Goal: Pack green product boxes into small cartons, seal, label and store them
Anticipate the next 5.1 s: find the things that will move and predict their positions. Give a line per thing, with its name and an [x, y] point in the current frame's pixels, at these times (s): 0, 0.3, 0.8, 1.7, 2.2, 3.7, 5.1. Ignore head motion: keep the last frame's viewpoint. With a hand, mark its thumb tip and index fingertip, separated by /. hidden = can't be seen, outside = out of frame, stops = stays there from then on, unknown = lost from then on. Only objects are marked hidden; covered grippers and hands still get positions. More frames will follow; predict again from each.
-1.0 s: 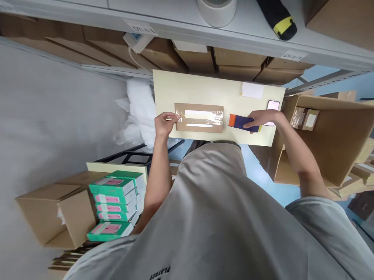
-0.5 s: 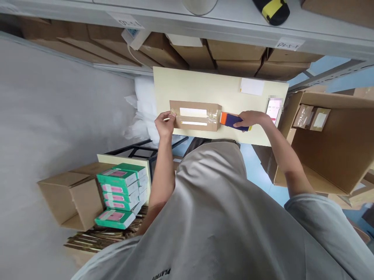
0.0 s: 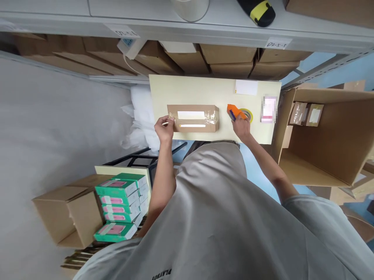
small brown carton with white label: [193, 118] [192, 119] [193, 117] [189, 110] [193, 117] [180, 101] [180, 101]
orange and blue tape dispenser: [239, 114] [239, 117] [238, 119] [238, 119] [238, 119] [226, 132] [224, 144]
left hand: [171, 118]/[170, 118] [173, 119]/[173, 117] [187, 120]/[176, 116] [169, 117]/[168, 109] [176, 131]/[178, 123] [210, 144]/[209, 142] [202, 161]/[203, 159]

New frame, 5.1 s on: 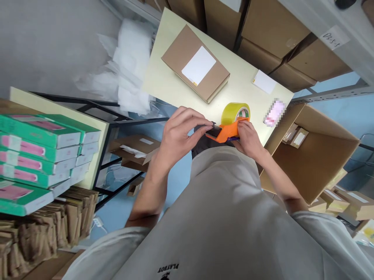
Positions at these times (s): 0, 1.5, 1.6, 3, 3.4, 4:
small brown carton with white label: [196, 64] [196, 64] [196, 64] hidden [199, 67] [199, 74]
orange and blue tape dispenser: [230, 125] [234, 112] [234, 111] [230, 117] [227, 118] [245, 88]
left hand: [210, 127]/[211, 125] [188, 94]/[193, 98] [190, 93]/[194, 98] unknown
right hand: [229, 137]/[227, 131] [229, 120]/[234, 115] [229, 119]/[234, 113] [225, 124]/[228, 120] [229, 126]/[228, 124] [247, 93]/[245, 89]

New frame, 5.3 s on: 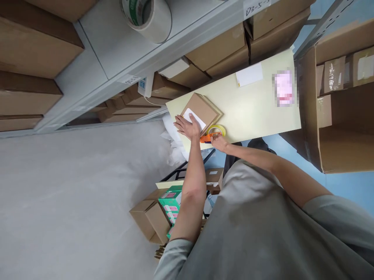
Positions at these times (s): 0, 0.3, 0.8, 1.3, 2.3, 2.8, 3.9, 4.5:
small brown carton with white label: [200, 115] [200, 116] [201, 117] [196, 121] [190, 121] [187, 120] [155, 147] [176, 132]
orange and blue tape dispenser: [213, 135] [223, 135] [236, 99] [226, 111] [229, 116] hidden [88, 38] [89, 23]
left hand: [188, 115]/[178, 114] [191, 115]/[179, 113] [190, 115]/[179, 113] [190, 117]/[179, 111] [207, 124]/[191, 110] [210, 124]/[195, 109] [122, 96]/[96, 68] [180, 127]/[181, 120]
right hand: [215, 139]/[212, 137] [229, 138]/[223, 134] [241, 106]/[236, 100] [231, 115]/[226, 113] [229, 123]/[230, 116] unknown

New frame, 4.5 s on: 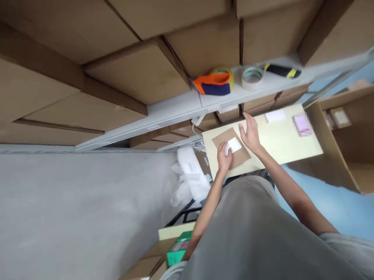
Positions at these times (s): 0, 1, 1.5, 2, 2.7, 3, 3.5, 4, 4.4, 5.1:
small brown carton with white label: [231, 149] [232, 147] [233, 148] [251, 142] [251, 144] [251, 146] [249, 145] [250, 142] stops
left hand: [229, 147]/[229, 142] [246, 155]/[244, 148] [233, 126]/[229, 134] [237, 143]/[236, 148] [243, 143]/[241, 145] [243, 145]/[238, 143] [244, 158]/[233, 143] unknown
right hand: [239, 124]/[240, 113] [252, 150]/[244, 149] [253, 154]/[240, 156] [272, 141]/[266, 137] [270, 137]/[263, 139] [269, 139]/[264, 141] [263, 156]/[265, 144] [268, 154]/[266, 139] [280, 129]/[279, 126] [276, 118]/[275, 114]

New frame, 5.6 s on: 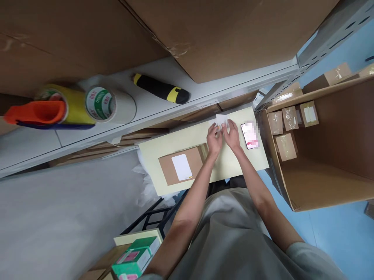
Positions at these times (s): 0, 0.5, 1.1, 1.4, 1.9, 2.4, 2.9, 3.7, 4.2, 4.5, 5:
white shipping label sheet: [222, 121] [236, 118] [237, 118] [241, 119] [244, 133] [245, 131] [196, 179] [106, 216] [77, 235] [81, 232] [72, 241]
left hand: [220, 130]/[221, 126] [229, 130]/[230, 115] [229, 128]/[229, 115] [231, 128]/[229, 114] [231, 131]/[228, 113] [215, 170]/[209, 154] [186, 186]/[192, 180] [107, 230]/[134, 201] [83, 252]/[108, 223] [82, 239]/[110, 220] [83, 241]/[93, 216]
right hand: [222, 124]/[226, 118] [239, 109]/[241, 109] [245, 110]/[244, 115] [253, 113]/[251, 118] [255, 123]/[254, 127] [252, 121]/[254, 127] [208, 166]/[217, 165] [126, 225]/[117, 218] [105, 238]/[100, 231] [99, 237]/[106, 217] [74, 253]/[109, 234]

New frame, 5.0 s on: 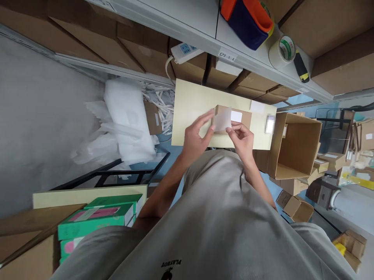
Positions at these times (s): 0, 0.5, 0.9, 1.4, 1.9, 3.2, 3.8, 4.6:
white shipping label sheet: [222, 119] [223, 122] [225, 121] [225, 120] [219, 116] [205, 122] [238, 136] [251, 142]
left hand: [218, 126]/[214, 113] [226, 129]/[226, 120] [227, 127]/[230, 120] [227, 124]/[224, 123] [200, 111]/[197, 113] [201, 139]/[202, 139] [229, 143]/[230, 139] [243, 136]/[240, 134]
right hand: [228, 127]/[228, 131] [228, 127]/[224, 129] [228, 124]/[225, 127] [225, 122]/[223, 126] [237, 120]/[237, 124] [212, 107]/[208, 115] [248, 134]/[246, 130] [264, 140]/[259, 135]

